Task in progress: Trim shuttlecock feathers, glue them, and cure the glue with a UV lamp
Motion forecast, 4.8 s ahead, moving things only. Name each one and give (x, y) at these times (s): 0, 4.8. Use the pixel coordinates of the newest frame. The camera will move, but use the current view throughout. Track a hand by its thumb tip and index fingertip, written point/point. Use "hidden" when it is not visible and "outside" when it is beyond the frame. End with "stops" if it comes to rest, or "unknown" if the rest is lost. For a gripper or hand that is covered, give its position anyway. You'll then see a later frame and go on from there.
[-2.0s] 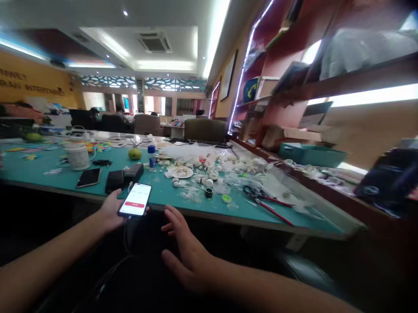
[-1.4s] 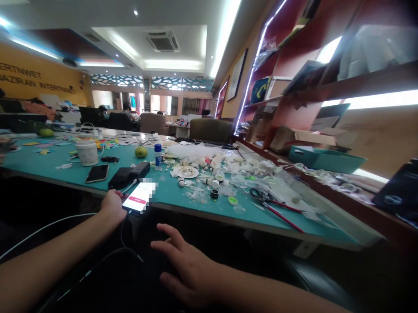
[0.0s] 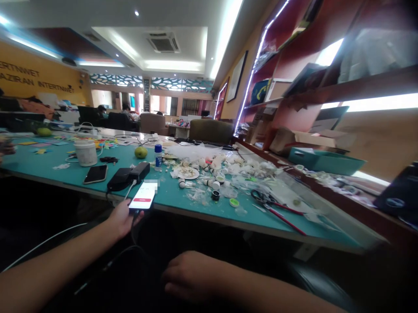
smartphone with lit white screen: (144, 197) (157, 179)

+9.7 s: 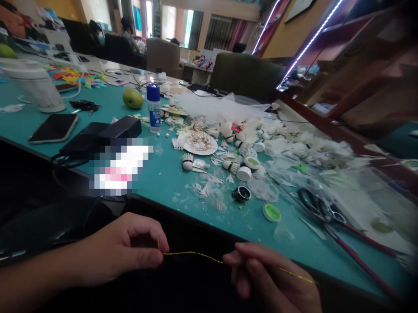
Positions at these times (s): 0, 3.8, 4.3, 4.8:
thin gold wire: (212, 258) hidden hidden (189, 300)

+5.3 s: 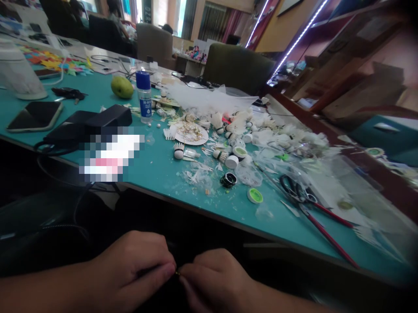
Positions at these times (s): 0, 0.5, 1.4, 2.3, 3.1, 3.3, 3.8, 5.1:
thin gold wire: (177, 273) (180, 279) (170, 292) (175, 277) (179, 273) (177, 263) (180, 267) (183, 255)
left hand: (171, 265)/(171, 286) (171, 263)/(183, 260) (171, 268)/(171, 281) (168, 292)/(168, 302) (174, 279)/(173, 300) (170, 267)/(162, 291) (180, 300)/(178, 307) (174, 283)/(185, 281)
right hand: (183, 283)/(181, 289) (185, 284)/(195, 309) (177, 298)/(181, 305) (184, 286)/(181, 286) (191, 278)/(182, 272) (186, 264)/(179, 273) (189, 269)/(184, 281) (192, 260)/(193, 283)

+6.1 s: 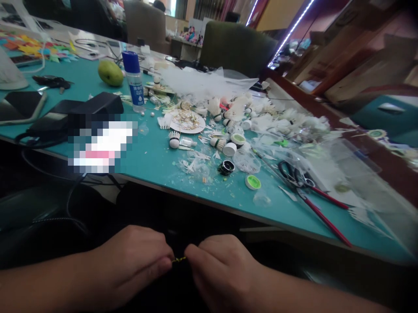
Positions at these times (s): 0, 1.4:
thin gold wire: (179, 259) (177, 246)
left hand: (173, 262)/(173, 275) outside/(198, 262)

